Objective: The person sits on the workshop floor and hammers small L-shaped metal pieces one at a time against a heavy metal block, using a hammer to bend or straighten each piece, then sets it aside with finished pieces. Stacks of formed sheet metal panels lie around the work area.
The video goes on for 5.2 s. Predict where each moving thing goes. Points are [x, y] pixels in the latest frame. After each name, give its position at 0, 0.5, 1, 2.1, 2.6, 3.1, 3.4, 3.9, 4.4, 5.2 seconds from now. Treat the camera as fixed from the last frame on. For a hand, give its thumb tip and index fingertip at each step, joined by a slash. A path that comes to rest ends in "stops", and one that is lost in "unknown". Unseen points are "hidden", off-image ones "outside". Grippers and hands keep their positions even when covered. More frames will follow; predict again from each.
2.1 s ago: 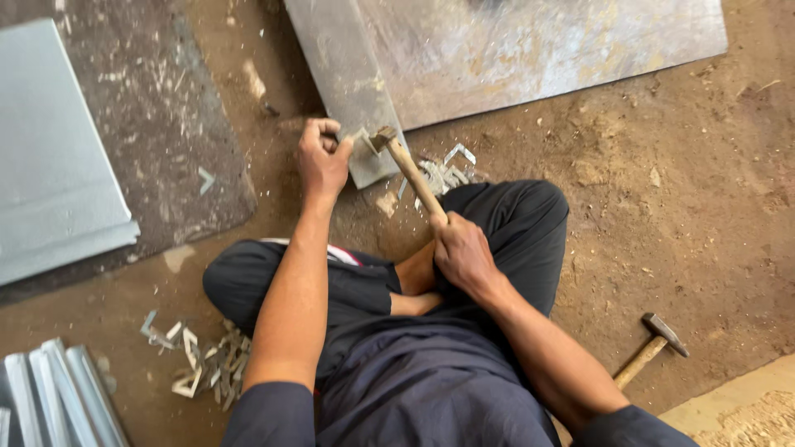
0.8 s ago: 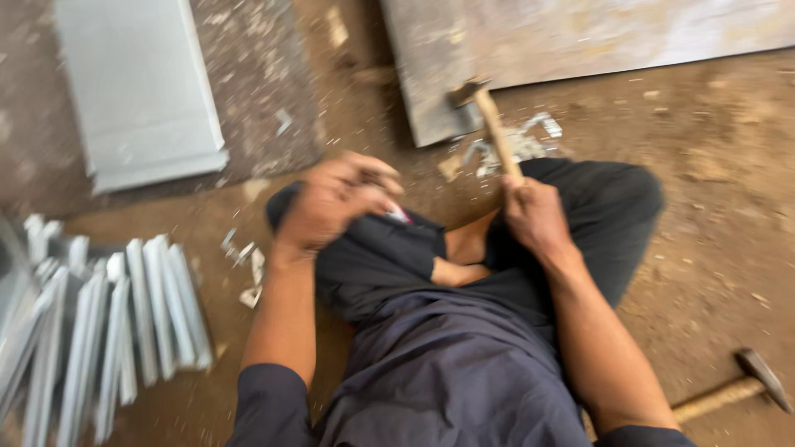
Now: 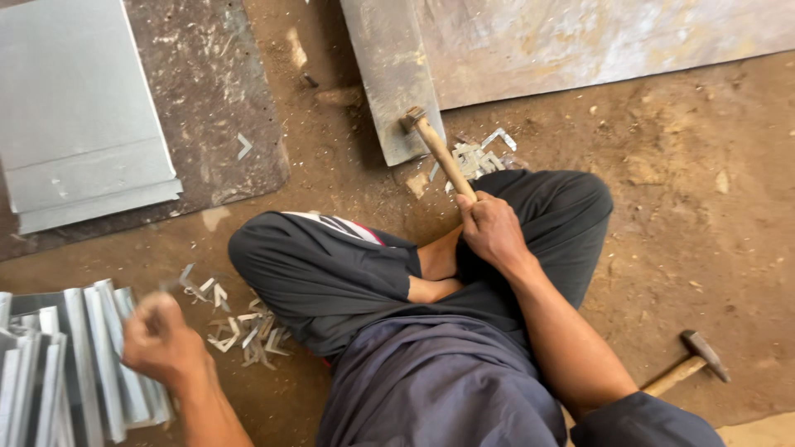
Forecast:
wooden-handled hammer: [442, 154] [457, 159] [458, 153] [447, 127] [463, 136] [458, 149] [451, 134] [458, 142] [457, 168] [451, 150]
small L-shaped metal piece: hidden hidden [386, 92] [407, 102] [407, 100] [393, 109] [408, 111] [410, 115] [408, 115] [428, 165]
left hand: [174, 299]/[173, 294] [398, 119]/[393, 109] [369, 103]/[367, 94] [391, 118]/[380, 122] [387, 115]/[388, 95] [385, 106]/[376, 99] [389, 112]/[379, 110] [390, 112]/[386, 106] [389, 112]/[384, 108] [425, 170]/[421, 168]
right hand: [461, 196]/[475, 216] [473, 202]/[487, 224] [471, 198]/[486, 219] [462, 176]/[470, 188] [475, 180]/[483, 193] [470, 197]/[481, 219] [465, 196]/[473, 217] [473, 193]/[479, 210] [472, 213]/[480, 230] [465, 193]/[474, 216]

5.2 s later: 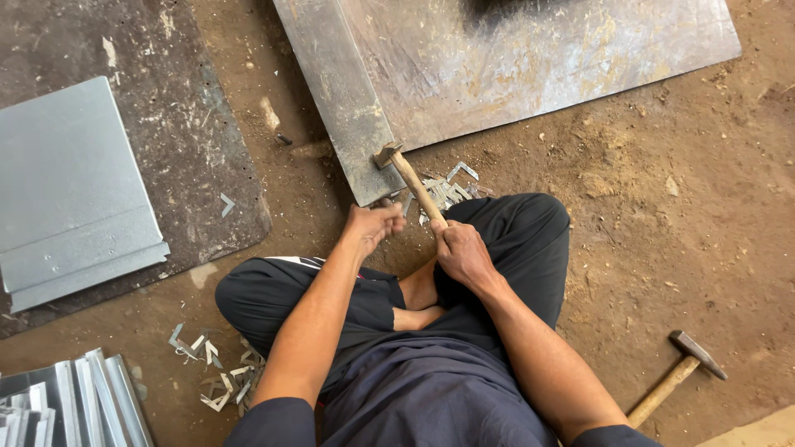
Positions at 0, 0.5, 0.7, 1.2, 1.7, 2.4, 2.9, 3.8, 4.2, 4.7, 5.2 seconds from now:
wooden-handled hammer: [415, 186] [410, 188] [408, 187] [408, 190] [408, 180] [427, 187] [416, 171] [424, 196] [425, 191] [423, 177] [395, 177]
small L-shaped metal piece: hidden hidden hidden hidden [248, 195] [372, 167] [376, 158] [374, 157] [380, 169] stops
left hand: [397, 207]/[394, 206] [207, 330]/[179, 325] [268, 379]/[239, 367] [236, 374]/[232, 372] [252, 207]/[234, 181] [370, 163]/[368, 155] [359, 163]/[360, 162] [362, 166]/[359, 156] [364, 153]/[378, 151] [377, 178]/[343, 151] [378, 179]/[344, 153]
right hand: [433, 223]/[446, 243] [429, 225]/[440, 243] [428, 225]/[441, 243] [429, 225]/[443, 241] [427, 216]/[442, 231] [441, 228]/[457, 247] [435, 225]/[444, 241] [444, 237]/[456, 255] [441, 231]/[455, 252] [440, 224]/[452, 240] [421, 217]/[434, 230]

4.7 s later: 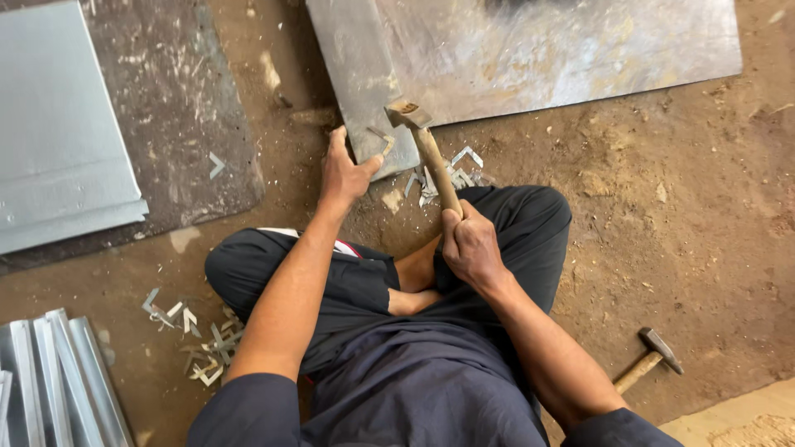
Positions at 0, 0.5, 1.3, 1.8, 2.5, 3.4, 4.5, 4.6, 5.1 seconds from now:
wooden-handled hammer: [432, 158] [404, 154] [413, 149] [429, 159] [423, 151] [427, 174] [420, 180] [421, 183] [433, 177]
small L-shaped metal piece: [385, 142] [385, 141] [384, 141] [397, 205] hidden hidden hidden hidden hidden
left hand: [380, 154]/[346, 120] [381, 155]/[347, 123] [378, 154]/[352, 124] [393, 213]/[389, 211] [184, 265]/[172, 256] [367, 131]/[365, 126] [361, 130]/[356, 129] [361, 130]/[356, 128] [377, 139]/[380, 126]
right hand: [444, 208]/[454, 225] [427, 199]/[437, 214] [435, 198]/[443, 203] [447, 199]/[459, 218] [439, 190]/[454, 211] [443, 218]/[457, 236] [440, 229]/[450, 246] [438, 233]/[450, 249] [448, 222]/[456, 242]

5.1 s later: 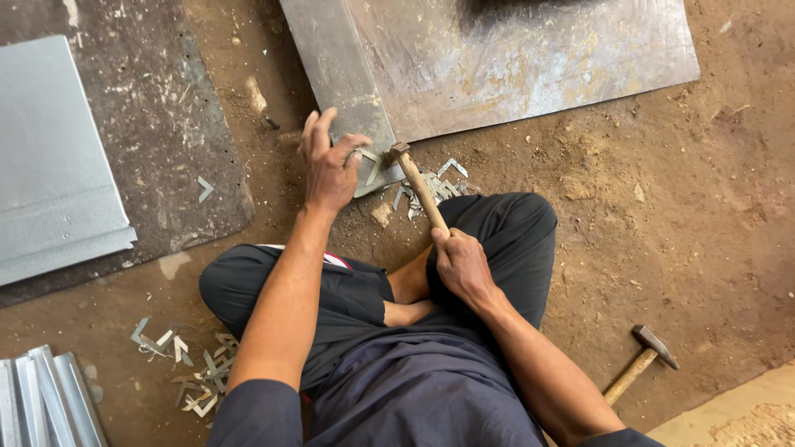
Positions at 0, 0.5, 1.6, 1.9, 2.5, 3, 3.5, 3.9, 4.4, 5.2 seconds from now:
wooden-handled hammer: [419, 189] [410, 177] [407, 181] [408, 172] [401, 178] [401, 181] [402, 180] [404, 188] [401, 177] [401, 176]
small L-shaped metal piece: [373, 161] [371, 161] [372, 238] hidden hidden hidden hidden hidden hidden hidden
small bunch of L-shaped metal pieces: hidden hidden hidden hidden hidden [156, 377] [251, 195] [284, 204] stops
handful of L-shaped metal pieces: hidden hidden hidden hidden hidden hidden hidden hidden [231, 368] [139, 267]
left hand: [362, 155]/[364, 143] [372, 178]/[358, 162] [355, 244]/[354, 238] [410, 228]/[391, 205] [238, 379]/[199, 363] [155, 363]/[148, 358] [249, 185]/[247, 175] [206, 281]/[163, 252] [245, 369]/[218, 356] [143, 263]/[132, 257]
right hand: [436, 232]/[445, 250] [427, 224]/[441, 236] [430, 219]/[446, 236] [429, 209]/[441, 227] [425, 218]/[441, 236] [425, 218]/[440, 235] [424, 215]/[440, 232] [428, 224]/[445, 242] [424, 213]/[440, 233] [425, 214]/[439, 231]

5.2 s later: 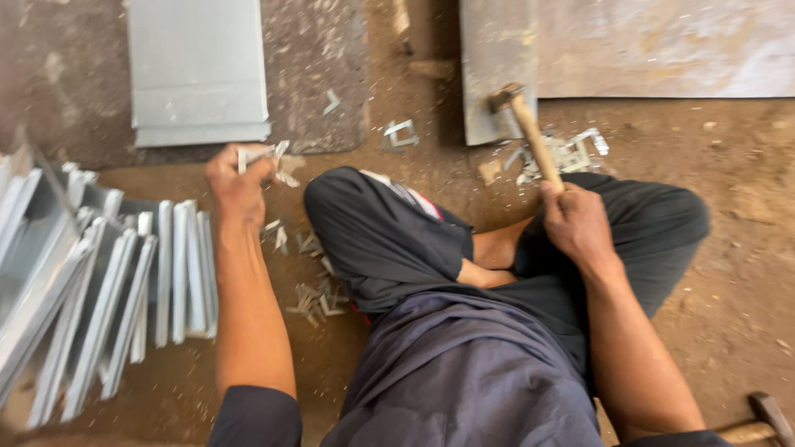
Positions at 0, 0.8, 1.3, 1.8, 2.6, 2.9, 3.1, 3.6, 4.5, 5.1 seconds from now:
wooden-handled hammer: [532, 134] [532, 141] [531, 135] [546, 137] [559, 125] [563, 122] [551, 134] [545, 154] [533, 143] [529, 130]
handful of L-shaped metal pieces: [270, 160] [408, 124] stops
small L-shaped metal piece: hidden hidden hidden [491, 91] [507, 98] [507, 99] [507, 99] [505, 96] [491, 106] [490, 108]
left hand: [273, 157]/[266, 150] [393, 106]/[396, 104] [394, 104]/[401, 105] [473, 92]/[470, 96] [488, 94]/[482, 93] [487, 92]/[483, 92] [489, 93]/[483, 90] [488, 96]/[490, 78] [482, 115]/[466, 114] [484, 117]/[463, 122]
right hand: [544, 183]/[554, 206] [545, 186]/[558, 211] [544, 186]/[558, 212] [552, 184]/[564, 210] [558, 193]/[556, 212] [556, 186]/[555, 204] [556, 195]/[556, 214] [549, 210]/[552, 229] [542, 206]/[542, 219] [542, 182]/[549, 202]

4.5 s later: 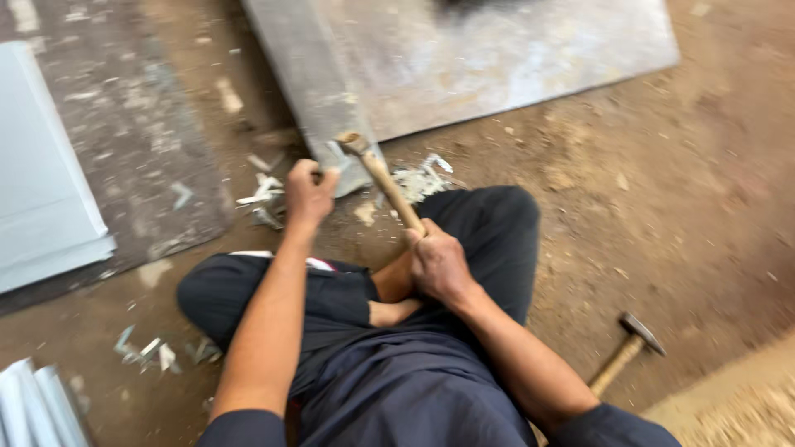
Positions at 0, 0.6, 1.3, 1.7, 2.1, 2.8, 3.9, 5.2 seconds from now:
wooden-handled hammer: [384, 181] [376, 173] [394, 174] [392, 172] [390, 169] [391, 173] [391, 174] [375, 152]
small L-shaped metal piece: [340, 158] [339, 160] [343, 204] hidden hidden hidden hidden hidden
left hand: [335, 167]/[321, 170] [337, 169]/[319, 178] [333, 207]/[324, 213] [348, 230]/[340, 220] [260, 181]/[254, 172] [260, 180]/[256, 172] [330, 162]/[326, 156] [333, 162]/[320, 152]
right hand: [411, 232]/[416, 243] [402, 212]/[415, 226] [414, 212]/[430, 231] [414, 211]/[427, 230] [411, 207]/[424, 226] [411, 211]/[427, 232] [411, 226]/[419, 243] [400, 198]/[415, 211]

